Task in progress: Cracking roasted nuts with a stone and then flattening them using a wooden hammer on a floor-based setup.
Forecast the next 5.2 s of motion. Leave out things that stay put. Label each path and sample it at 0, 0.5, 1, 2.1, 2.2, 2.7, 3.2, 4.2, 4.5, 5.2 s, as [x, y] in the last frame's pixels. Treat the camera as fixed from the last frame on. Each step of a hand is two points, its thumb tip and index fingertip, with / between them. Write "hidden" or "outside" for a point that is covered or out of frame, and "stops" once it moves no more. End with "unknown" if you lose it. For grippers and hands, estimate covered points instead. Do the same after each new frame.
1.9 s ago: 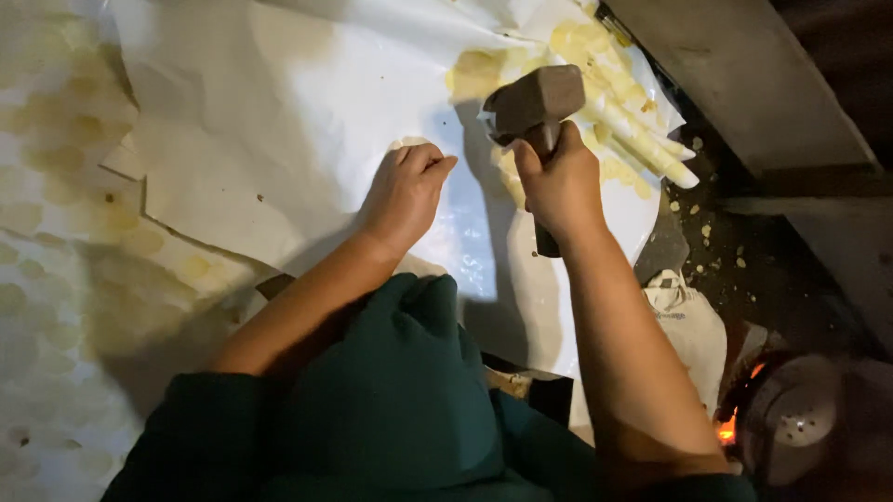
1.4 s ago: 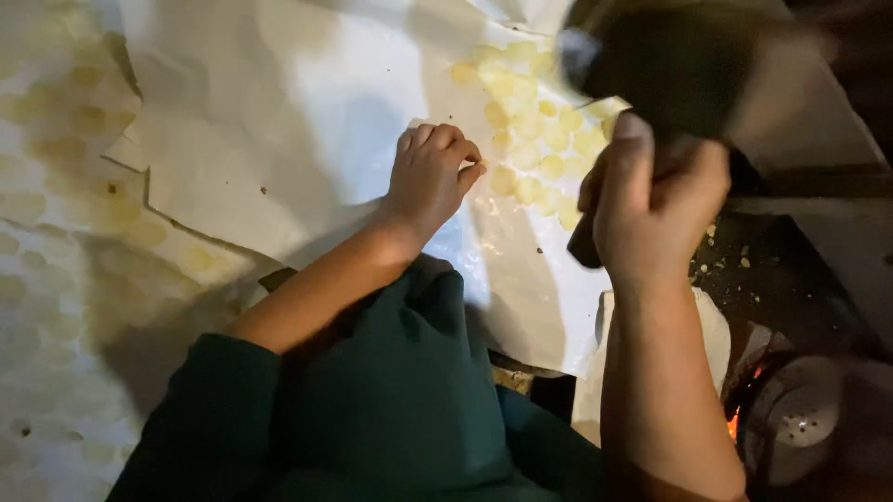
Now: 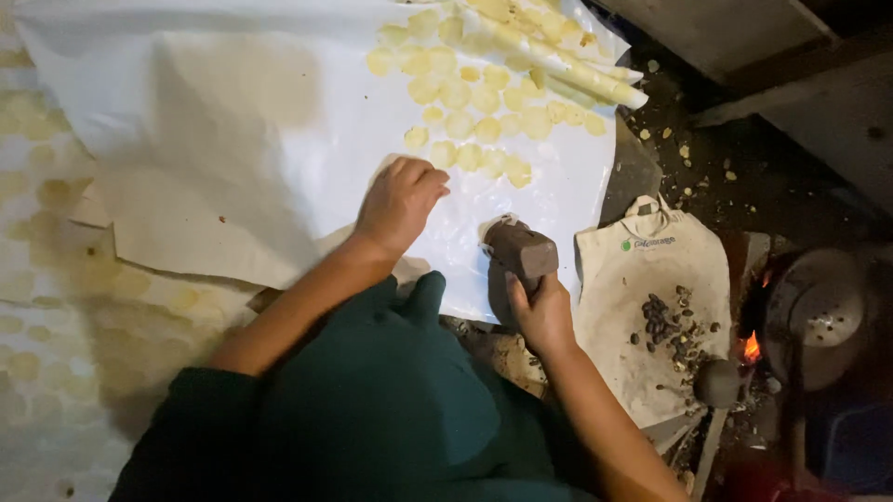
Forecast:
wooden hammer: [522, 265] [681, 168] [526, 168] [474, 191] [488, 174] [488, 164] [452, 183] [518, 61] [435, 135] [474, 44]
left hand: [445, 196]/[444, 180] [467, 184]/[457, 176] [408, 175]/[412, 163] [403, 192]/[404, 173] [399, 183]/[402, 165] [405, 177]/[398, 168] [385, 168]/[385, 159] [398, 144]/[384, 95] [376, 175]/[374, 156] [389, 174]/[377, 169]
right hand: [512, 277]/[534, 253] [634, 186]/[629, 169] [508, 184]/[527, 178] [466, 211]/[486, 187] [473, 193]/[489, 187] [475, 182]/[492, 172] [444, 208]/[469, 182] [484, 92]/[481, 98] [434, 154]/[460, 133] [464, 75]/[487, 96]

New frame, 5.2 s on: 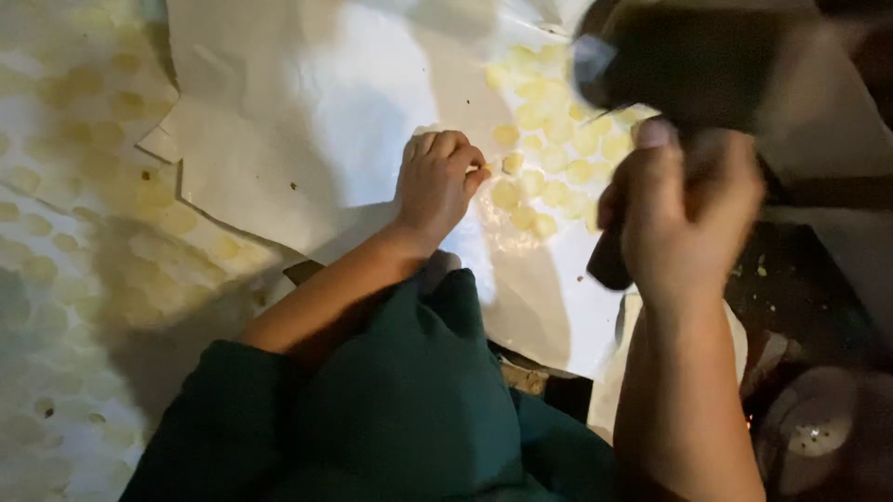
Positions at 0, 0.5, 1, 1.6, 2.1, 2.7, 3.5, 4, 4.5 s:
wooden hammer: [677, 98] [530, 173] [509, 192] [667, 279] [639, 232] [641, 229] [639, 250] [711, 327] [711, 327]
slotted metal ladle: [793, 452] [793, 452] [793, 452] [793, 452] [793, 452] [793, 452] [793, 452] [793, 452] outside
left hand: [488, 176]/[479, 168] [459, 167]/[464, 156] [451, 160]/[454, 143] [596, 213]/[629, 203] [588, 214]/[608, 182] [580, 233]/[588, 179] [574, 250]/[611, 179] [664, 238]/[681, 180] [559, 395]/[620, 361]
right hand: [654, 124]/[662, 149] [514, 190]/[539, 187] [497, 226]/[520, 203] [641, 285]/[648, 285] [615, 244]/[637, 251] [615, 243]/[638, 253] [616, 284]/[637, 279] outside outside

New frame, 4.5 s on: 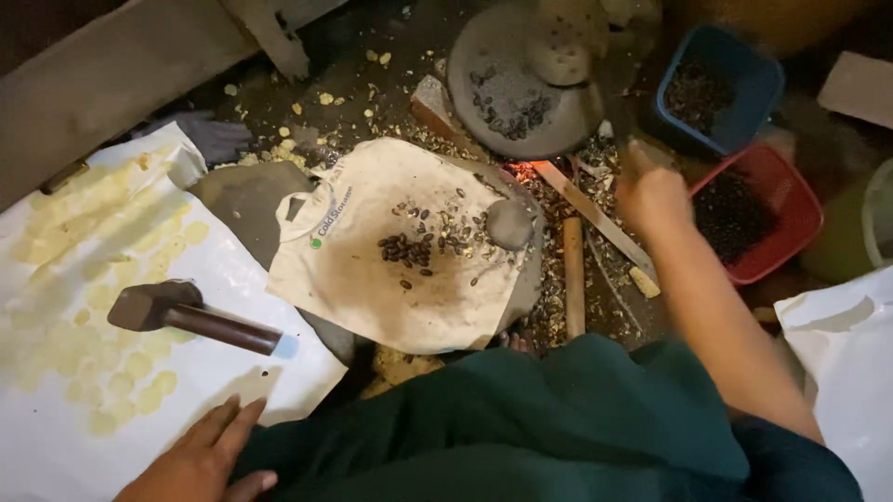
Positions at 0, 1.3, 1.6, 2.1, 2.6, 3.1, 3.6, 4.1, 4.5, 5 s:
slotted metal ladle: [600, 112] [574, 116] [556, 120] [516, 133] [511, 164] stops
long flat wooden stick: [603, 223] [603, 223] [603, 223] [603, 223] [634, 278] [636, 283] [623, 273] [636, 291] [640, 281] [610, 259]
left hand: [262, 483]/[250, 400] [248, 472]/[243, 392] [247, 479]/[242, 392] [223, 494]/[219, 428] [170, 462]/[177, 434] [160, 473]/[169, 438] [157, 494]/[157, 454] [245, 489]/[224, 422] [238, 497]/[212, 429] [235, 500]/[212, 437]
right hand: [622, 176]/[636, 142] [614, 206]/[613, 165] [593, 206]/[591, 170] [520, 200]/[520, 190] [589, 251]/[594, 236] [554, 249]/[550, 244] [590, 263]/[602, 238] [588, 250]/[586, 221] [611, 259]/[599, 221] [596, 250]/[599, 223]

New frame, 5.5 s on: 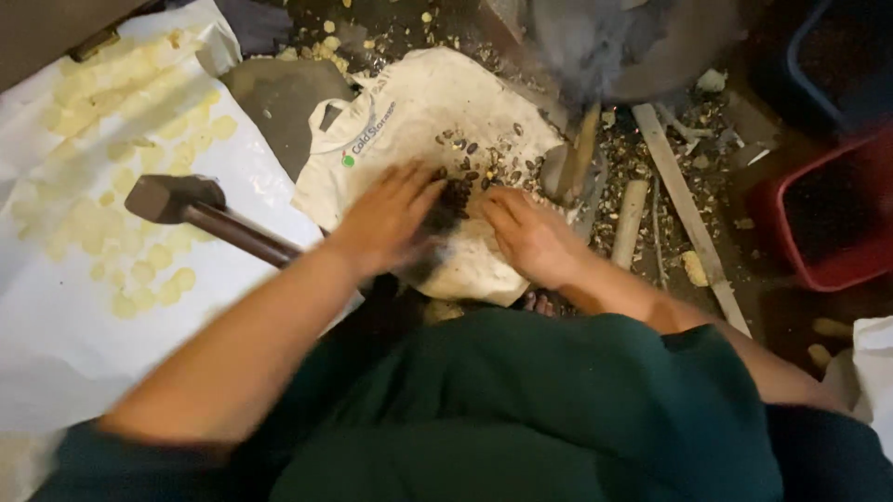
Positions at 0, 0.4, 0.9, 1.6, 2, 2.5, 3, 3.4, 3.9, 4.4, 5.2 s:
round grey stone: [564, 173] [550, 164] [524, 162] [489, 152] [495, 155] [490, 172] [476, 150] [477, 146] [447, 130] [461, 135] [531, 126]
handful of dark roasted nuts: [444, 206] [473, 184] [459, 171] [438, 164] [443, 165] [434, 168] [439, 175] [436, 172] [437, 174] [444, 165] [432, 168]
left hand: [427, 239]/[433, 184] [482, 189]/[486, 168] [470, 179]/[472, 166] [452, 172]/[450, 151] [454, 169]/[454, 157] [441, 171]/[439, 154] [448, 182]/[439, 155] [443, 179]/[436, 156] [445, 184]/[435, 159] [454, 182]/[447, 168] [452, 214]/[460, 196]
right hand: [501, 226]/[492, 200] [532, 192]/[539, 143] [505, 175]/[528, 145] [484, 176]/[488, 138] [487, 165]/[496, 129] [487, 194]/[484, 155] [470, 160]/[476, 126] [472, 163]/[477, 129] [453, 144]/[450, 108] [465, 147]/[472, 114] [522, 145]/[540, 109]

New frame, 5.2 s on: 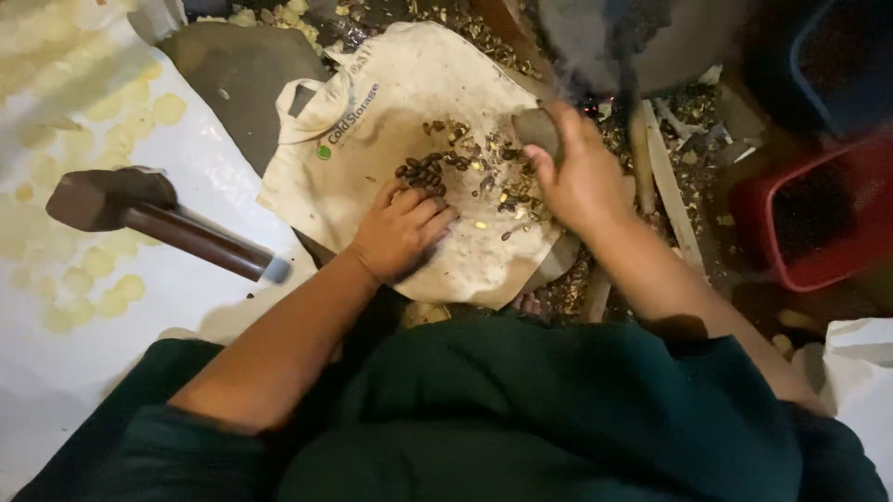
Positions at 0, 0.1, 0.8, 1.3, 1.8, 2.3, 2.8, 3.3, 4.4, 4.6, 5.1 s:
round grey stone: [539, 134] [504, 153] [526, 160] [525, 117] [486, 162] [451, 190] [467, 205] [458, 180] [546, 171] stops
bamboo tube: [608, 251] [608, 251] [608, 251] [608, 251] [608, 251] [608, 251] [608, 251] [608, 251] [589, 267] [605, 260] [703, 266]
handful of dark roasted nuts: [423, 174] [423, 173] [443, 164] [440, 170] [428, 154] [410, 166] stops
left hand: [445, 228]/[454, 209] [436, 224]/[454, 208] [442, 135]/[445, 120] [426, 190]/[427, 165] [448, 200]/[444, 188] [430, 221]/[426, 205] [428, 204]/[443, 178] [433, 218]/[417, 184] [438, 210]/[445, 189] [446, 212]/[443, 193] [464, 212]/[464, 189]
right hand: [527, 155]/[551, 115] [500, 168]/[512, 122] [519, 166]/[533, 128] [512, 127]/[532, 85] [481, 180]/[495, 140] [462, 210]/[467, 167] [468, 215]/[477, 172] [455, 203]/[464, 158] [585, 253]/[616, 250] [588, 253]/[619, 248] [640, 263]/[691, 233]

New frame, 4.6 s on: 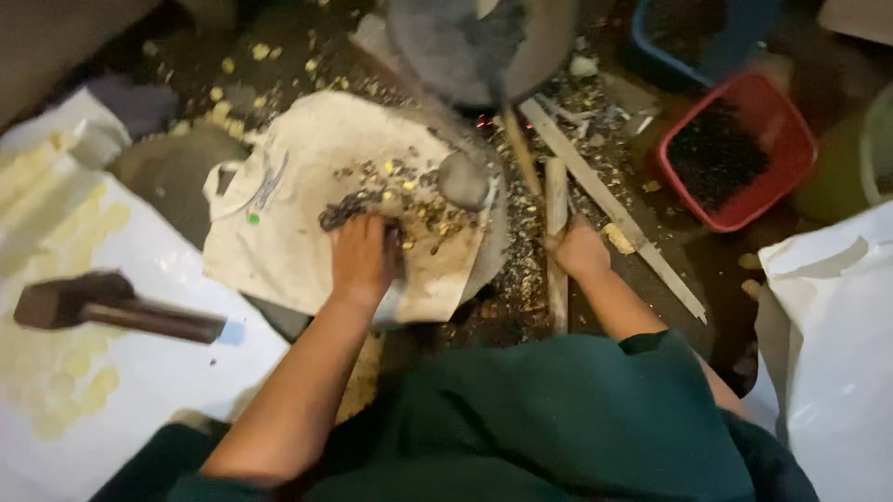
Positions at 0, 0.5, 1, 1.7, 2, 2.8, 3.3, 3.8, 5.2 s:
round grey stone: [463, 181] [463, 181] [463, 181] [463, 181] [463, 181] [463, 181] [469, 174] [469, 163] [469, 163]
bamboo tube: [557, 240] [588, 204] [577, 196] [570, 191] [559, 194] [570, 247] [546, 211] stops
handful of dark roasted nuts: [346, 211] [346, 211] [346, 211] [346, 211] [346, 211] [346, 211] [363, 206] [360, 210] [366, 203]
left hand: [393, 237]/[385, 221] [404, 231]/[397, 212] [406, 234]/[400, 216] [401, 238]/[393, 218] [404, 239]/[393, 218] [395, 240]/[395, 216] [375, 223]/[367, 211] [370, 220]/[367, 208] [368, 212]/[369, 212]
right hand: [546, 240]/[574, 227] [554, 226]/[577, 185] [549, 216]/[565, 174] [554, 200]/[565, 165] [549, 201]/[559, 167] [573, 175]/[574, 175] [489, 187]/[485, 172] [431, 185]/[427, 173] [420, 193]/[411, 193]

